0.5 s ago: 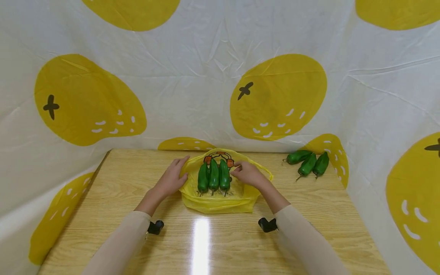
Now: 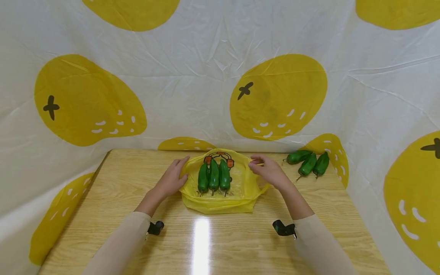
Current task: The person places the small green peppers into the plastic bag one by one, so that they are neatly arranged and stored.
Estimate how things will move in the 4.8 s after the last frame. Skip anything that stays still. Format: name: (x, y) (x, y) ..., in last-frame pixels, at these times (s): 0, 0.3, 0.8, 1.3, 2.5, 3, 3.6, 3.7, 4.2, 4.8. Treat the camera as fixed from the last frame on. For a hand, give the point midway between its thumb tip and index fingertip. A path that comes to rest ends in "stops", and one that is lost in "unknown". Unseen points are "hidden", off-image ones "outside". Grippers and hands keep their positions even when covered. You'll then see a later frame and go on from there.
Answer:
small green pepper: (298, 157) (298, 157) (298, 157) (294, 159) (290, 164) (290, 163) (286, 162) stops
right hand: (254, 161) (272, 157) (294, 147) (300, 148) (295, 156) (295, 157) (292, 159) (291, 159) (291, 162) (292, 163)

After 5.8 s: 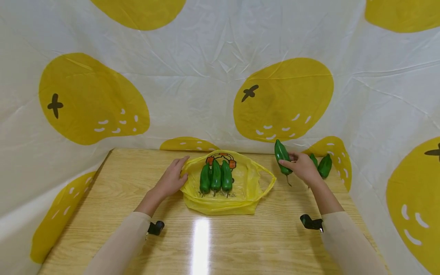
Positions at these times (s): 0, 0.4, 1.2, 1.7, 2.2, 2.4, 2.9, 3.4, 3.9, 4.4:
small green pepper: (283, 157) (273, 158) (247, 168) (239, 169) (237, 173) (237, 174) (236, 176) stops
right hand: (287, 158) (277, 158) (252, 168) (243, 171) (242, 173) (241, 174) (239, 175) (240, 173) (243, 175) (246, 170)

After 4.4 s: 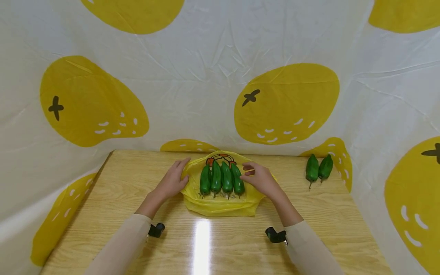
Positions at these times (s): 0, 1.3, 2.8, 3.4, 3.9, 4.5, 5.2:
small green pepper: (312, 169) (312, 169) (307, 169) (301, 166) stops
right hand: (246, 171) (311, 160) (316, 163) (308, 167) (306, 167) (309, 169) (310, 169)

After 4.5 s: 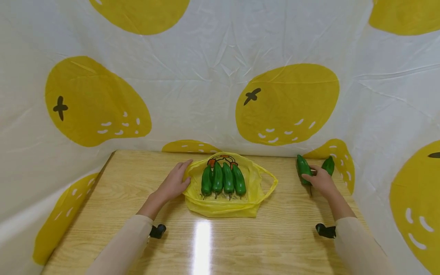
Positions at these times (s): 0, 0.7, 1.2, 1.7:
small green pepper: (304, 170) (304, 169) (293, 165) (281, 160)
right hand: (310, 170) (311, 170) (299, 165) (288, 160)

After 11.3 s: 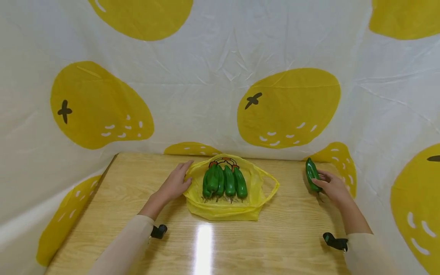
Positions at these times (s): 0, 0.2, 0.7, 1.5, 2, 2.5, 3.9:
small green pepper: hidden (309, 176) (299, 172) (272, 161) (253, 163) (235, 172) (225, 177)

